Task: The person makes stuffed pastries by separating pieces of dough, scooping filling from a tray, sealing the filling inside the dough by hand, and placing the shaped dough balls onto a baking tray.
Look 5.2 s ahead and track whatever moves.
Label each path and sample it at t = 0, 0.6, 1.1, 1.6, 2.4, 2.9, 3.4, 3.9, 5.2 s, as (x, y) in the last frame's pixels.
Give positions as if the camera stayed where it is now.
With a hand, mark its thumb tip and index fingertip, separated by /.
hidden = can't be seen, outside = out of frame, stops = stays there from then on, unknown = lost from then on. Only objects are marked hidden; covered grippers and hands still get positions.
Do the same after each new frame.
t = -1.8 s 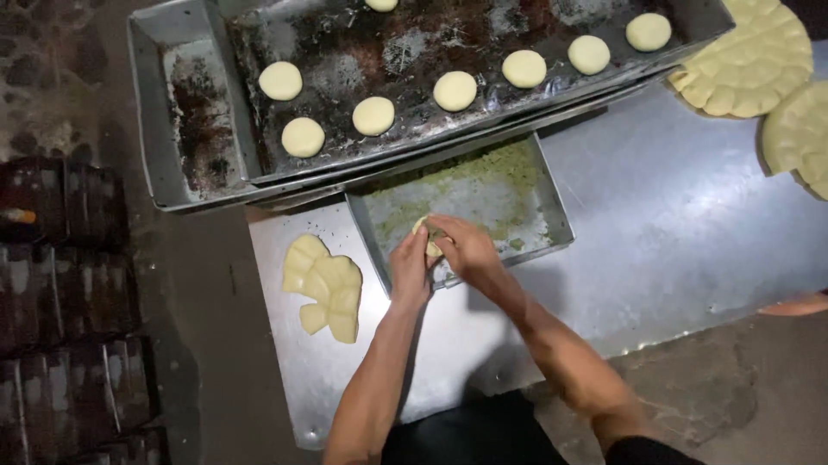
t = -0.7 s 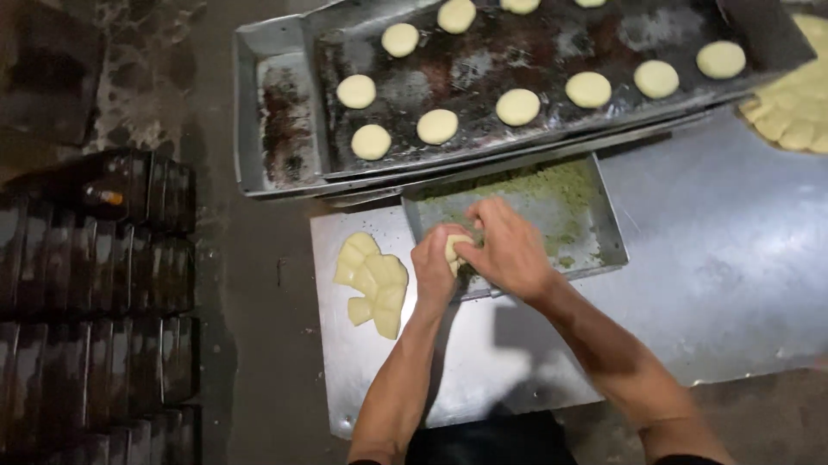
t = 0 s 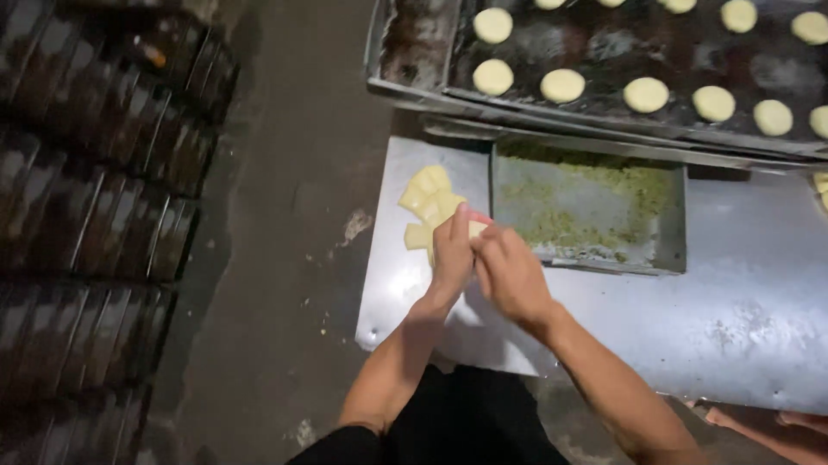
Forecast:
pale yellow dough piece: (476, 230) (464, 312) (474, 346) outside (555, 20) stops
pale yellow dough piece: (417, 236) (417, 236) (400, 265) (383, 294) (484, 243) (338, 330) (364, 287) (504, 203) (436, 250)
left hand: (462, 204)/(489, 220) (356, 300)/(361, 296) (411, 253)/(400, 251) (373, 299)/(372, 290) (457, 249)/(462, 241) (335, 328)/(332, 318) (359, 293)/(361, 286) (490, 207)/(497, 201) (425, 210)/(452, 231)
right hand: (476, 258)/(475, 239) (484, 318)/(472, 303) (482, 341)/(471, 314) (560, 26)/outside (486, 268)/(484, 272) (516, 165)/(516, 163) (504, 193)/(503, 190) (508, 212)/(506, 201) (446, 258)/(443, 236)

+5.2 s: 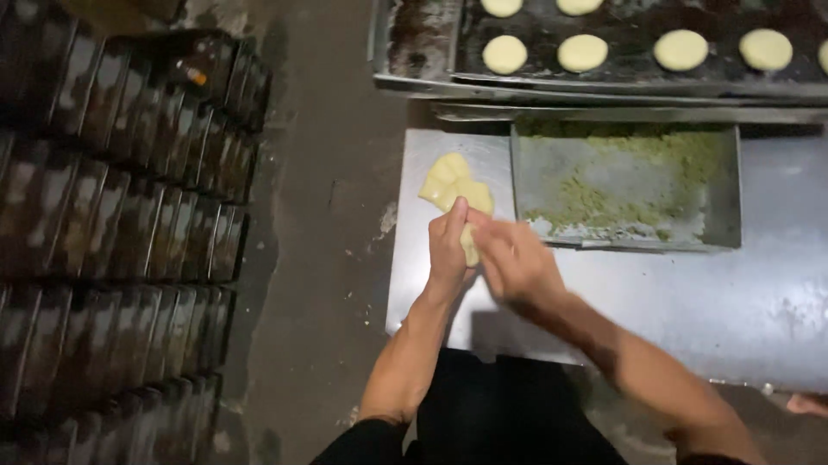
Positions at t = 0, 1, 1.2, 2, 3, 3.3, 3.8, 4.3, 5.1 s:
pale yellow dough piece: (470, 242) (519, 304) (499, 301) (633, 61) outside stops
pale yellow dough piece: (462, 237) (462, 237) (462, 237) (468, 313) (511, 250) (430, 263) (404, 255) (556, 174) (573, 181)
left hand: (456, 201)/(486, 219) (436, 301)/(444, 295) (379, 301)/(389, 296) (463, 314)/(462, 306) (477, 245)/(482, 242) (429, 268)/(427, 258) (388, 270)/(392, 264) (534, 181)/(543, 177) (551, 207)/(552, 179)
right hand: (480, 248)/(475, 228) (526, 316)/(516, 304) (514, 287)/(505, 267) (646, 84)/(658, 54) (523, 253)/(523, 253) (541, 208)/(541, 202) (597, 156)/(596, 160) (561, 195)/(565, 169) (573, 204)/(566, 191)

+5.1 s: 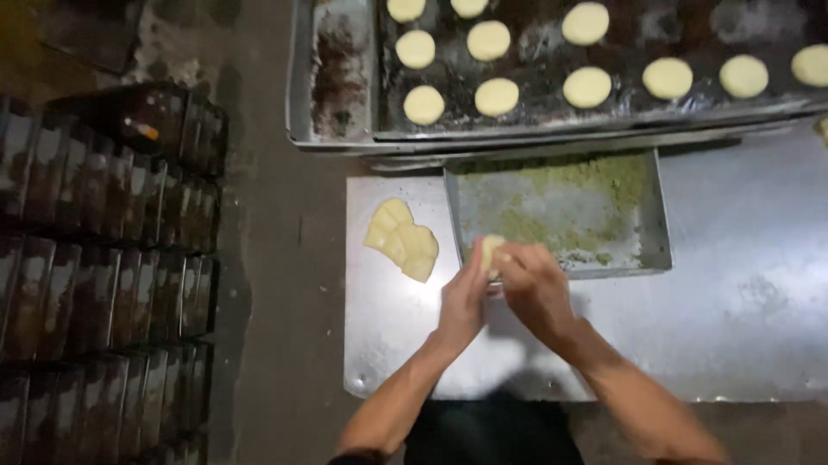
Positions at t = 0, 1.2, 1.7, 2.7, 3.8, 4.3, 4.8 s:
pale yellow dough piece: (492, 254) hidden hidden (647, 28) (654, 32) stops
pale yellow dough piece: (418, 267) (418, 267) (418, 267) (427, 358) (382, 330) (433, 302) (560, 234)
left hand: (482, 273)/(481, 246) (430, 335)/(433, 322) (340, 363)/(345, 355) (418, 364)/(414, 356) (382, 334)/(387, 326) (424, 301)/(428, 292) (534, 224)/(545, 225)
right hand: (501, 271)/(491, 260) (448, 361)/(430, 347) (409, 326)/(402, 294) (616, 61)/(616, 36) (539, 230)/(542, 216) (572, 229)/(574, 229) (561, 226)/(560, 215)

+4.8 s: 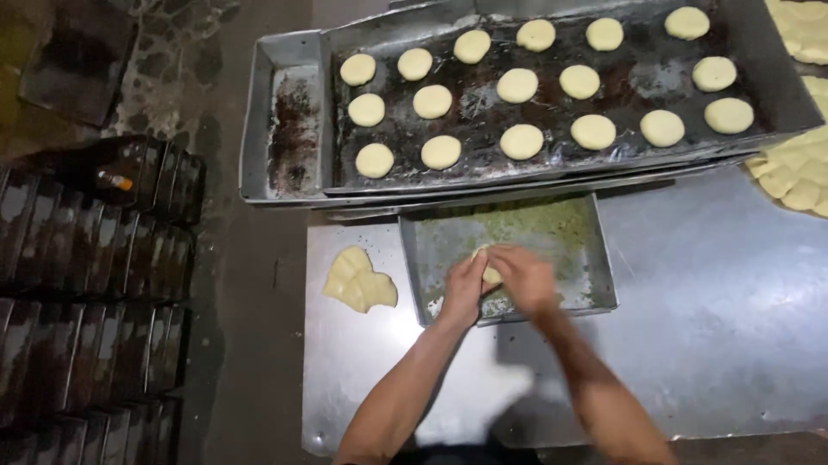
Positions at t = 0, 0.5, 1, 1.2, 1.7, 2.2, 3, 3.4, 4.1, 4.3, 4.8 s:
pale yellow dough piece: (489, 267) (479, 260) (439, 291) (386, 309) (330, 327) (391, 381) (398, 401) (648, 111) (635, 84) (635, 84) hidden
pale yellow dough piece: (335, 285) (335, 285) (335, 285) (335, 285) (335, 285) (335, 285) (335, 285) (341, 293) (328, 374) (319, 367) (311, 405)
left hand: (476, 256)/(489, 256) (477, 255)/(479, 247) (425, 292)/(433, 273) (375, 287)/(400, 294) (317, 312)/(349, 311) (355, 371)/(366, 357) (324, 307)/(307, 301) (346, 295)/(327, 294) (333, 380)/(319, 359) (337, 365)/(333, 343) (329, 360)/(341, 367)
right hand: (499, 258)/(499, 247) (490, 244)/(487, 238) (454, 288)/(451, 280) (397, 306)/(395, 284) (342, 328)/(334, 309) (408, 387)/(397, 379) (410, 395)/(411, 384) (651, 127)/(658, 115) (363, 376)/(360, 360) (357, 363)/(351, 349) (350, 352)/(351, 351)

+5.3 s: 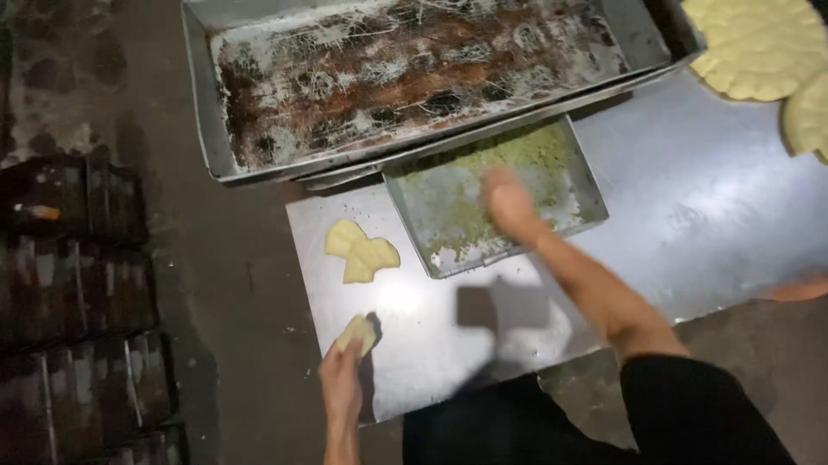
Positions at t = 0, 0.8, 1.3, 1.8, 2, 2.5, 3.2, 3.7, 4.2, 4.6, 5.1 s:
pale yellow dough piece: (357, 336) (456, 202) (479, 184) (497, 182) (437, 251) (308, 363) (404, 342) (502, 223) (603, 100) (580, 48) (580, 48)
pale yellow dough piece: (358, 270) (358, 270) (358, 270) (358, 270) (358, 270) (358, 270) (358, 270) (358, 270) (365, 278) (368, 342) (359, 311)
left hand: (355, 344)/(358, 334) (439, 212)/(448, 208) (453, 202)/(456, 194) (464, 220)/(453, 196) (405, 242)/(416, 232) (323, 308)/(351, 301) (362, 337)/(369, 328) (349, 274)/(341, 265) (365, 279)/(353, 282) (363, 351)/(353, 333) (363, 308)/(359, 293)
right hand: (484, 196)/(484, 182) (497, 183)/(492, 176) (478, 189)/(472, 172) (491, 212)/(481, 199) (431, 245)/(430, 231) (362, 320)/(360, 310) (433, 335)/(423, 331) (399, 336)/(397, 311) (589, 121)/(598, 103) (545, 84)/(546, 87) (377, 304)/(371, 288)

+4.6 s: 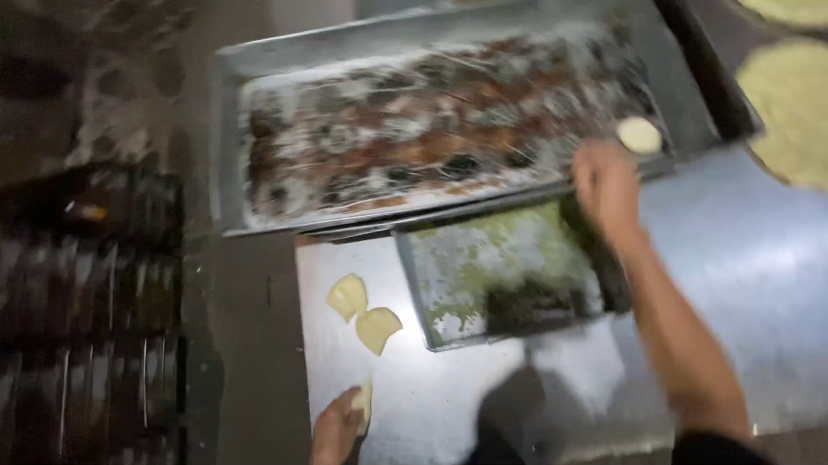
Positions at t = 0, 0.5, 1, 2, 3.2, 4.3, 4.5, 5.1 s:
pale yellow dough piece: (362, 406) (353, 389) (356, 388) (342, 409) (451, 290) (312, 403) (342, 405) hidden
left hand: (358, 408)/(352, 387) (357, 380)/(356, 363) (348, 365)/(352, 356) (343, 400)/(348, 383) (450, 296)/(447, 270) (313, 353)/(349, 353) (340, 367)/(375, 358) (294, 440)/(304, 426)
right hand: (575, 172)/(576, 174) (372, 378)/(369, 358) (375, 357)/(378, 360) (514, 272)/(511, 272) (463, 307)/(458, 293) (331, 390)/(321, 376) (370, 426)/(353, 413) (366, 384)/(352, 357)

